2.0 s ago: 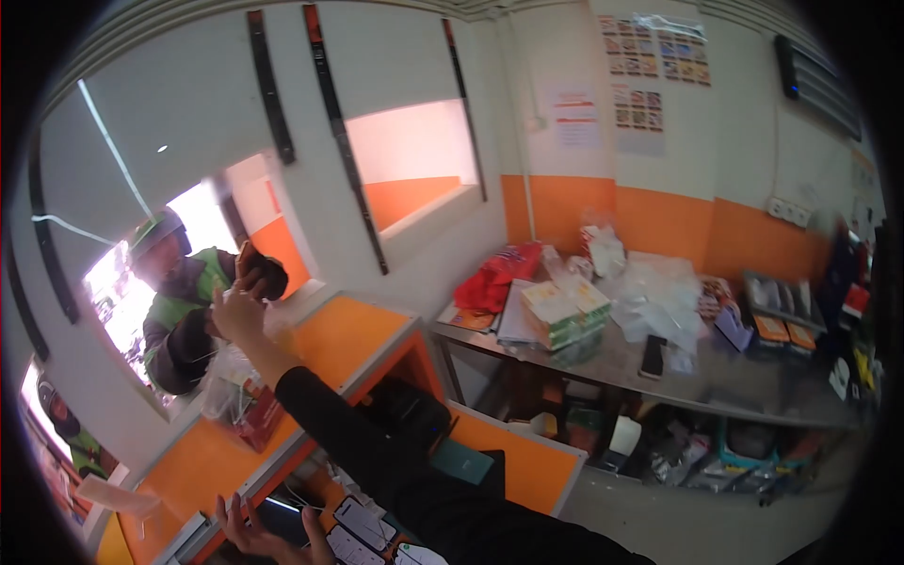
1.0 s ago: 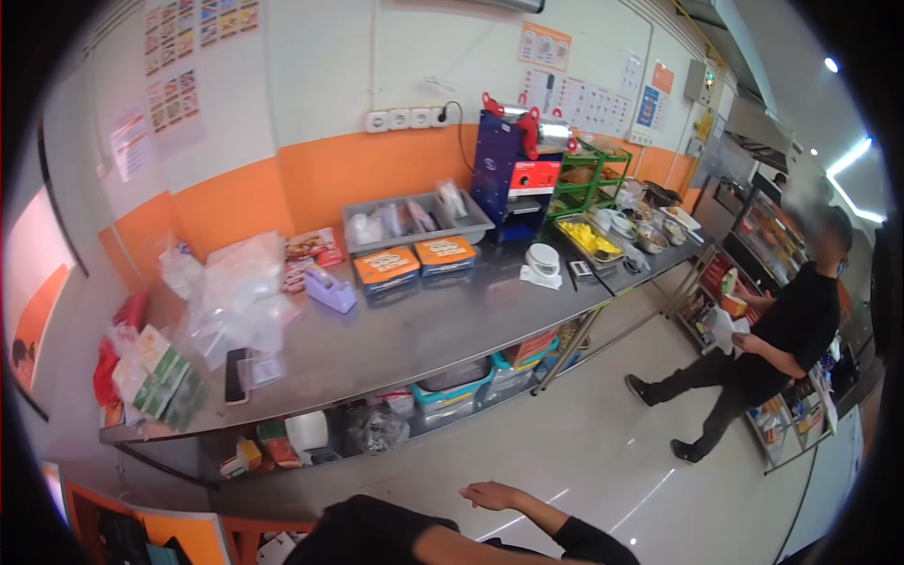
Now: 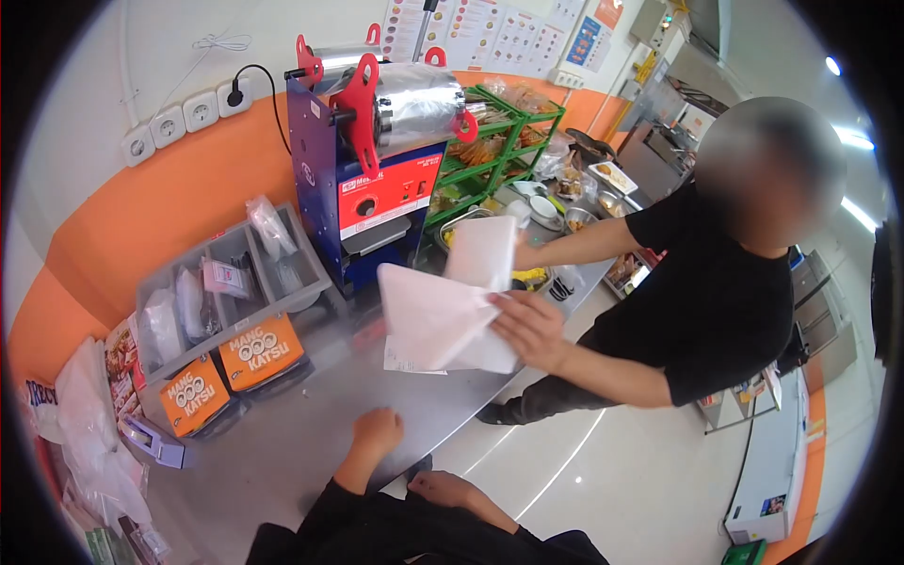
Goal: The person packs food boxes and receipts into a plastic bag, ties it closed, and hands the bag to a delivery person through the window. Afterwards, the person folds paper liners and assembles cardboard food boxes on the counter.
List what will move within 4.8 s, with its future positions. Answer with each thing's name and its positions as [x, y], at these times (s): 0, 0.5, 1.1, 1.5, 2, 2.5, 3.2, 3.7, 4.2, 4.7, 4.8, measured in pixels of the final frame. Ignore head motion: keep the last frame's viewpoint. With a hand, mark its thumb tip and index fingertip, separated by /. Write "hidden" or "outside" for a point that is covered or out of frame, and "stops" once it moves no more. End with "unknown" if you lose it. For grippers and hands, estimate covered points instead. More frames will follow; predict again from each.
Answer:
white paper liner: hidden [330, 374] [304, 446] [283, 479] [308, 483] [277, 481] [280, 492] [227, 516] [257, 478] [249, 488] [240, 493]
left hand: [397, 423]/[389, 422] [322, 421]/[291, 416] [268, 465]/[276, 453] [225, 518]/[216, 486] [288, 523]/[248, 526] [250, 518]/[229, 499] [229, 520]/[230, 516] [187, 515]/[165, 477] [241, 494]/[242, 480] [221, 499]/[218, 484] [214, 509]/[211, 496]
right hand: [410, 485]/[415, 485] [411, 460]/[416, 457] [373, 435]/[374, 398] [324, 466]/[310, 460] [319, 443]/[324, 455] [322, 446]/[315, 431] [328, 454]/[317, 434] [241, 499]/[240, 485] [263, 464]/[268, 464] [277, 469]/[267, 468] [280, 474]/[265, 480]

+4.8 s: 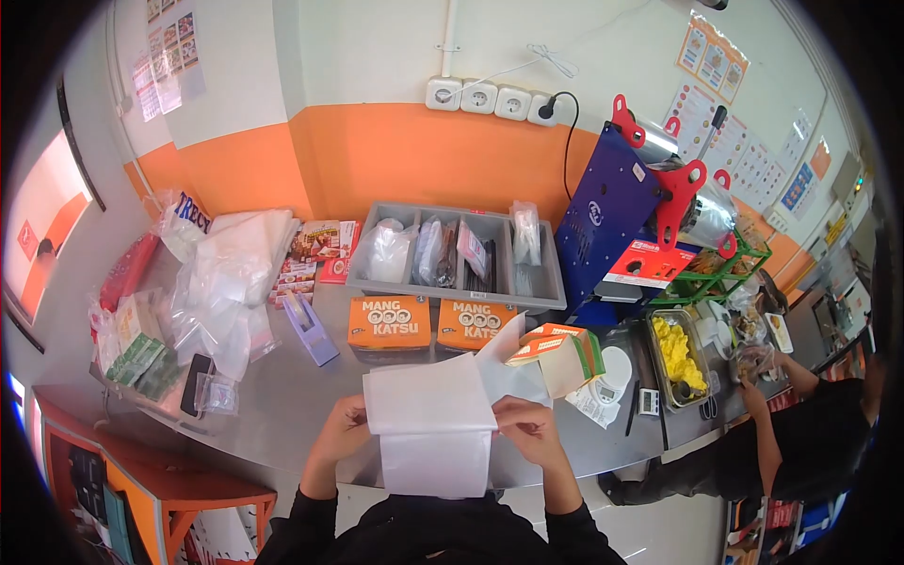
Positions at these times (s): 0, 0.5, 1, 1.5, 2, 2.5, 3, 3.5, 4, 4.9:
white paper liner: [431, 424] [464, 492] [530, 474] [651, 416] [571, 389] [575, 427] [416, 434] [400, 432] [399, 429] [392, 420]
orange and green cardboard food box: [555, 360] [555, 360] [555, 360] [557, 357] [560, 352] [552, 383] [410, 409] [398, 419] [396, 416] [387, 411]
left hand: [388, 422]/[398, 410] [393, 441]/[416, 455] [508, 467]/[511, 432] [560, 382]/[541, 377] [555, 379]/[542, 373] [506, 420]/[492, 413] [384, 432]/[383, 422] [377, 420]/[368, 421] [375, 419]/[366, 423] [379, 427]/[375, 408]
right hand: [499, 427]/[489, 425] [546, 432]/[530, 450] [549, 452]/[559, 442] [657, 397]/[656, 395] [585, 367]/[589, 367] [587, 397]/[583, 395] [436, 411]/[441, 409] [429, 409]/[442, 401] [423, 420]/[424, 404] [409, 417]/[407, 395]

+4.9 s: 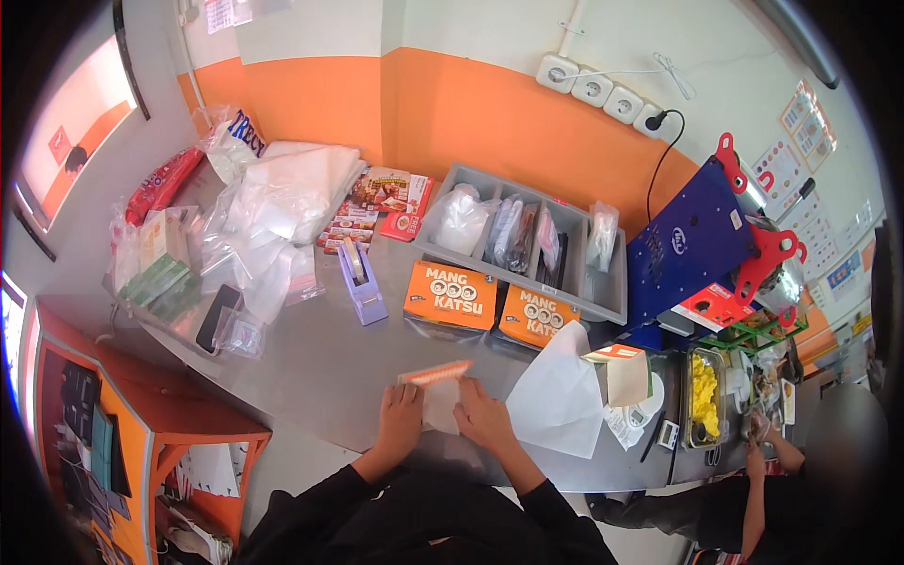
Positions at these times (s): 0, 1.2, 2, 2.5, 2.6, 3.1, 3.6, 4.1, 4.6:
white paper liner: [441, 405] [445, 381] [487, 389] [527, 415] [577, 434] [694, 421] [674, 405] stops
white paper liner: [557, 397] [552, 394] [517, 443] [429, 452] [453, 446] [548, 457] [584, 454] [556, 426] [549, 432]
orange and green cardboard food box: [438, 395] [440, 372] [483, 380] [527, 408] [578, 426] [703, 414] [680, 398] stops
left hand: [420, 407]/[421, 386] [424, 394]/[426, 382] [451, 495]/[455, 469] [353, 482]/[341, 444] [375, 464]/[379, 436] [522, 436]/[542, 441] [567, 433]/[571, 439] [523, 419]/[531, 422] [507, 428]/[485, 404]
right hand: [458, 404]/[461, 381] [561, 408]/[575, 415] [552, 416]/[556, 404] [519, 415]/[516, 416] [564, 434]/[558, 435] [675, 442]/[665, 444] [666, 422]/[656, 427] [593, 432]/[581, 431] [587, 446]/[596, 431]

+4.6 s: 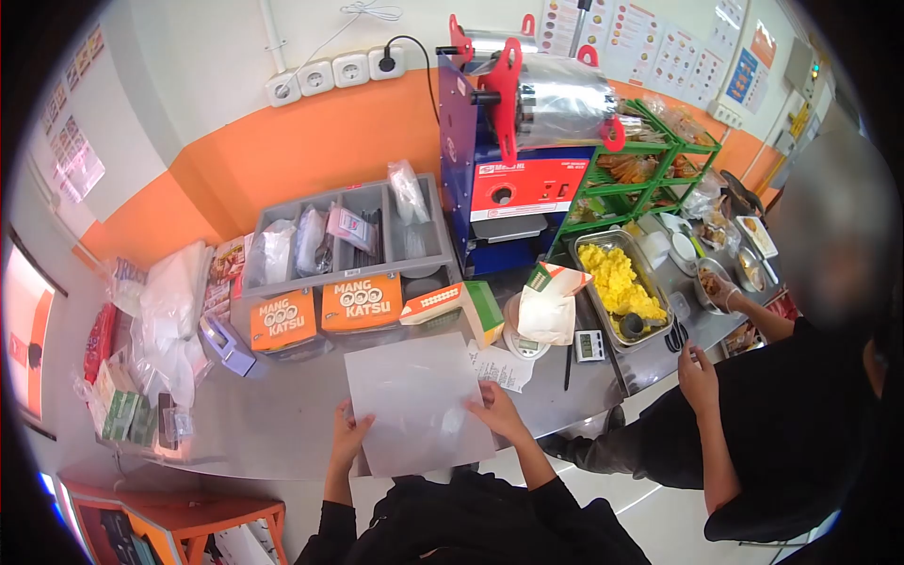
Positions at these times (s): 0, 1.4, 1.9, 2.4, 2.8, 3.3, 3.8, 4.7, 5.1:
white paper liner: [418, 403] [373, 411] [400, 399] [417, 419] [439, 346] [439, 348] [434, 332] [436, 305] [440, 302]
orange and green cardboard food box: [460, 308] [460, 308] [460, 308] [460, 308] [460, 308] [431, 307] [435, 306] [432, 288] [433, 286]
left hand: [368, 415]/[347, 400] [336, 374]/[341, 366] [335, 376]/[344, 366] [366, 417]/[369, 410] [403, 349]/[392, 338] [432, 351]/[433, 337] [444, 346]/[435, 331] [427, 336]/[417, 312] [437, 329]/[430, 318]
right hand: [466, 402]/[477, 382] [393, 408]/[396, 393] [455, 398]/[462, 395] [477, 389]/[479, 389] [480, 315]/[501, 287] [472, 319]/[477, 298] [448, 337]/[445, 325] [445, 337]/[441, 318] [448, 328]/[444, 314]

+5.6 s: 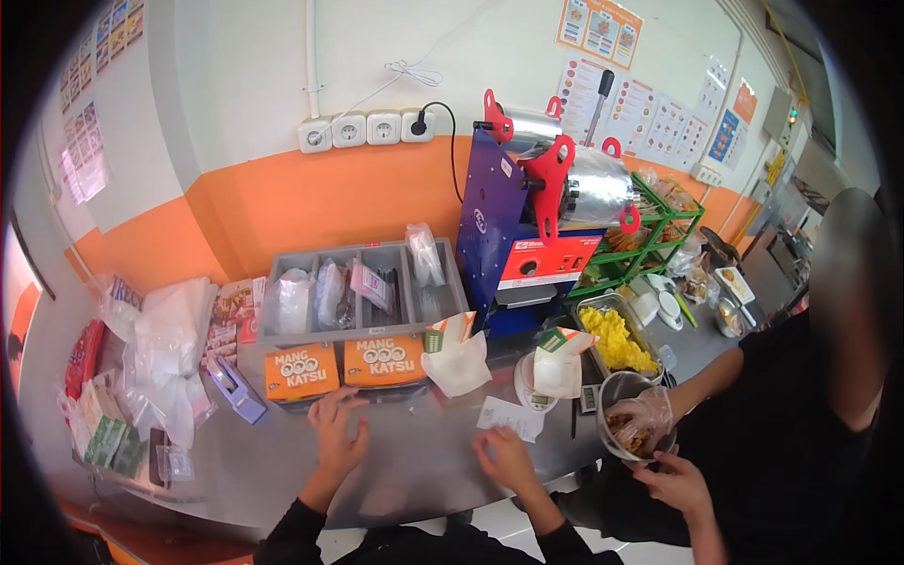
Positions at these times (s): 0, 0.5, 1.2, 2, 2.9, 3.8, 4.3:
orange and green cardboard food box: [453, 355] [444, 355] [442, 346] [434, 354] stops
printed paper receipt: [510, 420] hidden hidden hidden hidden [441, 447] [309, 439]
left hand: [362, 422]/[363, 406] [406, 401]/[421, 379] [416, 395]/[425, 385] [382, 395]/[390, 379] [288, 472]/[291, 474] [292, 483]/[292, 483] [316, 455]/[318, 432]
right hand: [478, 448]/[479, 435] [463, 395]/[462, 384] [485, 420]/[483, 414] [499, 445]/[496, 432] [390, 530]/[397, 547] [434, 474]/[437, 453] [333, 435]/[329, 416]

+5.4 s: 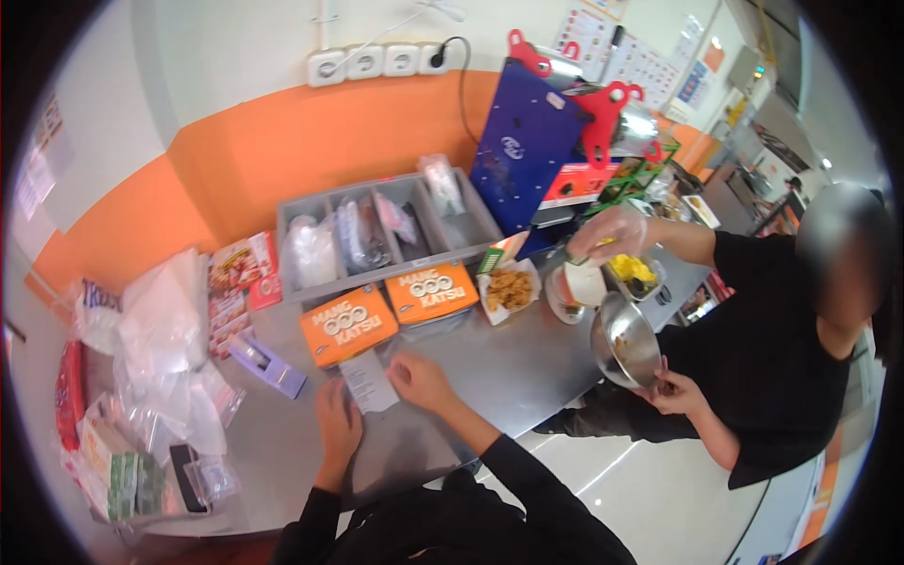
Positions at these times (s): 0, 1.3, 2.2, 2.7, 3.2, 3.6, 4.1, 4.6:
white paper liner: [585, 284] [585, 284] [585, 284] [585, 284] [584, 283] [584, 281] [593, 303] [572, 348]
white paper liner: [508, 292] [524, 282] [531, 305] [527, 312] [514, 318] stops
orange and green cardboard food box: [585, 280] [585, 280] [585, 280] [585, 280] [583, 276] [590, 271] [593, 295] [574, 343]
orange and green cardboard food box: [506, 282] [521, 274] [527, 299] [522, 306] [511, 309] stops
left hand: [354, 404]/[341, 381] [494, 333]/[480, 306] [517, 337]/[510, 302] [519, 342]/[516, 306] [547, 351]/[545, 319] [584, 336]/[572, 317] [584, 316]/[570, 300] [577, 357]/[567, 349]
right hand: [392, 370]/[402, 368] [551, 297]/[544, 291] [549, 320]/[546, 295] [547, 323]/[543, 298] [602, 298]/[597, 286] [591, 296]/[591, 295] [614, 310]/[612, 305] [590, 353]/[588, 349]

